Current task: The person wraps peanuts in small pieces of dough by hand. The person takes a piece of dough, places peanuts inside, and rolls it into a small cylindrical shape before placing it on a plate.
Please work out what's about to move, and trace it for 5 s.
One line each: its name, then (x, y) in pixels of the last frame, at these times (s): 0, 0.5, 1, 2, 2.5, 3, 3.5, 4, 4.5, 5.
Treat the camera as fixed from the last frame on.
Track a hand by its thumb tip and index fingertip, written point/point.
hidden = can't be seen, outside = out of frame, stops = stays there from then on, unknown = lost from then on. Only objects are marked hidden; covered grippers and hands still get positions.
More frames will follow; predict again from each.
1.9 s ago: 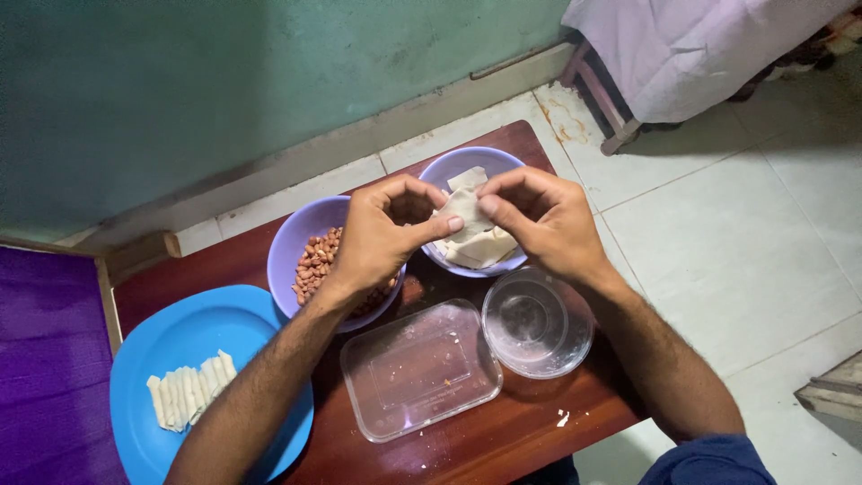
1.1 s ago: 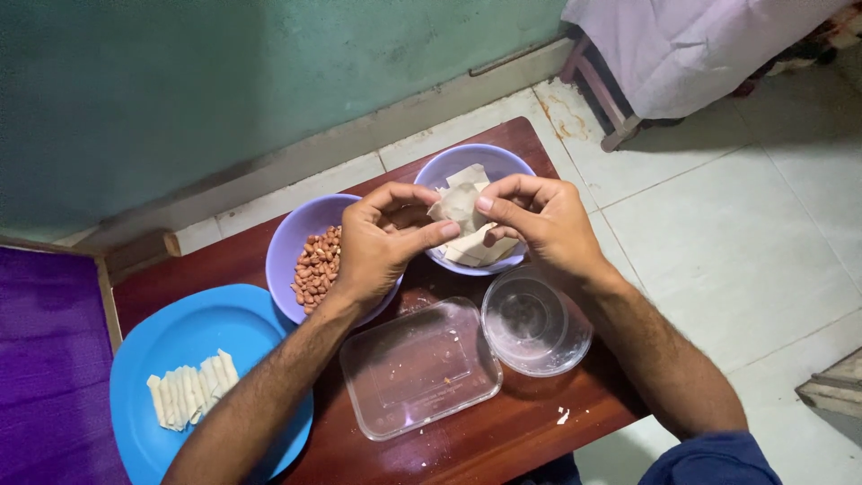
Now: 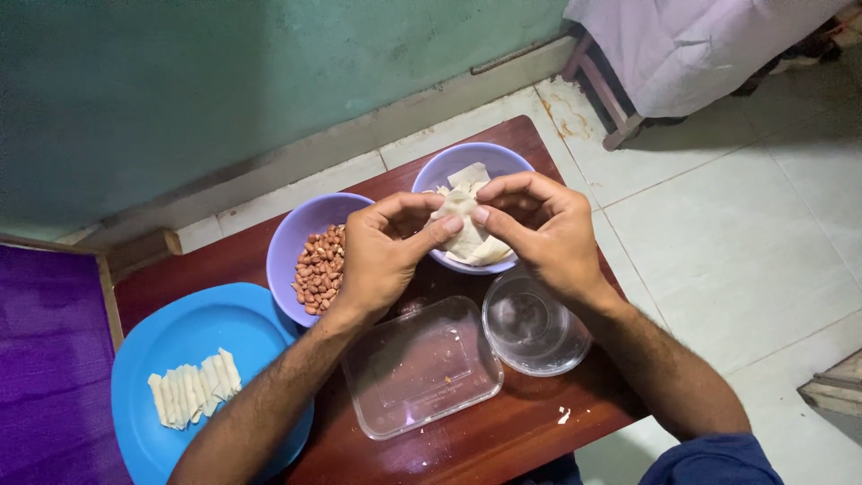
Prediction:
square piece of dough: (459, 216) (451, 249) (434, 313) (396, 396) (411, 401) (413, 370) (400, 353) (407, 358) stops
left hand: (462, 219)/(448, 197) (459, 260)/(450, 220) (407, 335)/(412, 324) (384, 395)/(384, 388) (393, 401)/(391, 377) (398, 395)/(393, 385) (396, 399)/(392, 395) (410, 400)/(398, 377) (420, 407)/(407, 381) (420, 424)/(401, 399)
right hand: (472, 211)/(479, 188) (468, 231)/(459, 216) (467, 320)/(452, 313) (409, 388)/(393, 369) (456, 383)/(441, 377) (453, 350)/(442, 331) (428, 363)/(413, 349) (445, 363)/(429, 347) (437, 358)/(433, 354) (432, 379)/(421, 364)

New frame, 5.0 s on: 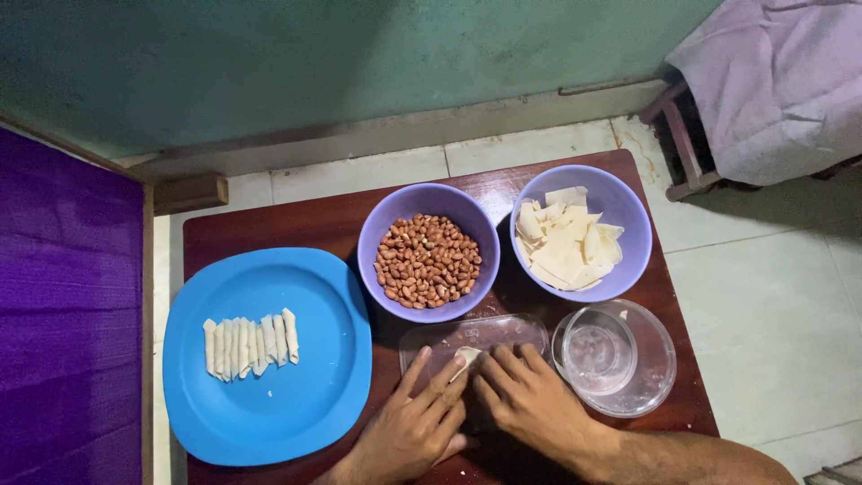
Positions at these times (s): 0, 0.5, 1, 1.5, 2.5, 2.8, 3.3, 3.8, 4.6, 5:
left hand: (468, 434)/(457, 405) (478, 449)/(470, 387) (476, 460)/(471, 396) (473, 461)/(463, 404) (476, 459)/(471, 399) (478, 459)/(453, 404) (476, 468)/(460, 401) stops
right hand: (487, 391)/(478, 373) (500, 409)/(483, 384) (500, 414)/(482, 386) (487, 417)/(474, 389) (488, 408)/(471, 381) (489, 405)/(471, 382) (491, 409)/(477, 391) (499, 411)/(480, 386) (503, 400)/(476, 377) (513, 356)/(486, 334)

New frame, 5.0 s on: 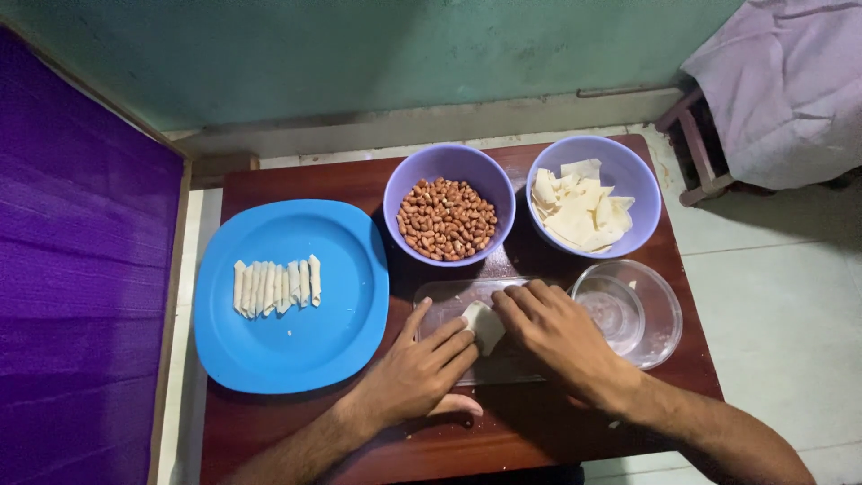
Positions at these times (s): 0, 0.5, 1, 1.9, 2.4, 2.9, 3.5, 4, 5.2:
square piece of dough: (482, 326) (474, 334) (475, 326) (460, 359) (466, 348) (473, 343) (469, 322) (469, 325) (477, 329)
left hand: (488, 412)/(471, 349) (487, 417)/(466, 354) (481, 388)/(467, 363) (459, 355)/(462, 338) (448, 355)/(453, 333) (460, 347)/(454, 325) (486, 392)/(467, 351) (482, 403)/(473, 345) (420, 227)/(426, 204)
right hand: (524, 316)/(499, 290) (491, 335)/(489, 316) (495, 333)/(487, 313) (476, 358)/(465, 351) (489, 339)/(481, 338) (490, 349)/(492, 336) (501, 338)/(485, 317) (506, 349)/(490, 324) (471, 215)/(464, 210)

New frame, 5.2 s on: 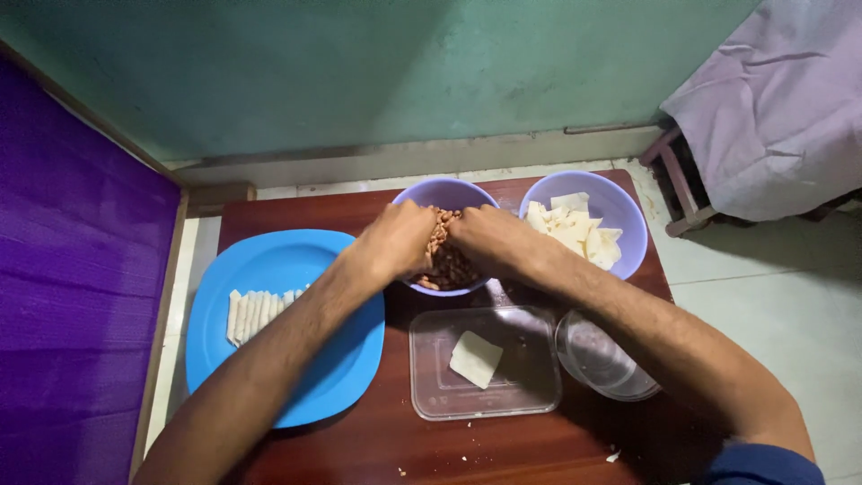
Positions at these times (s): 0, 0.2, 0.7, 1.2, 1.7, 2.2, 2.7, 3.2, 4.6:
left hand: (419, 256)/(425, 234) (432, 233)/(439, 216) (434, 276)/(434, 223) (430, 249)/(428, 221) (429, 244)/(430, 212) (433, 279)/(430, 224) (431, 251)/(427, 226) (429, 247)/(428, 220) (437, 247)/(435, 206)
right hand: (468, 246)/(462, 240) (465, 228)/(460, 228) (457, 281)/(445, 230) (450, 263)/(447, 235) (464, 233)/(447, 221) (452, 271)/(446, 243) (447, 257)/(439, 225) (455, 241)/(444, 223) (459, 235)/(448, 218)

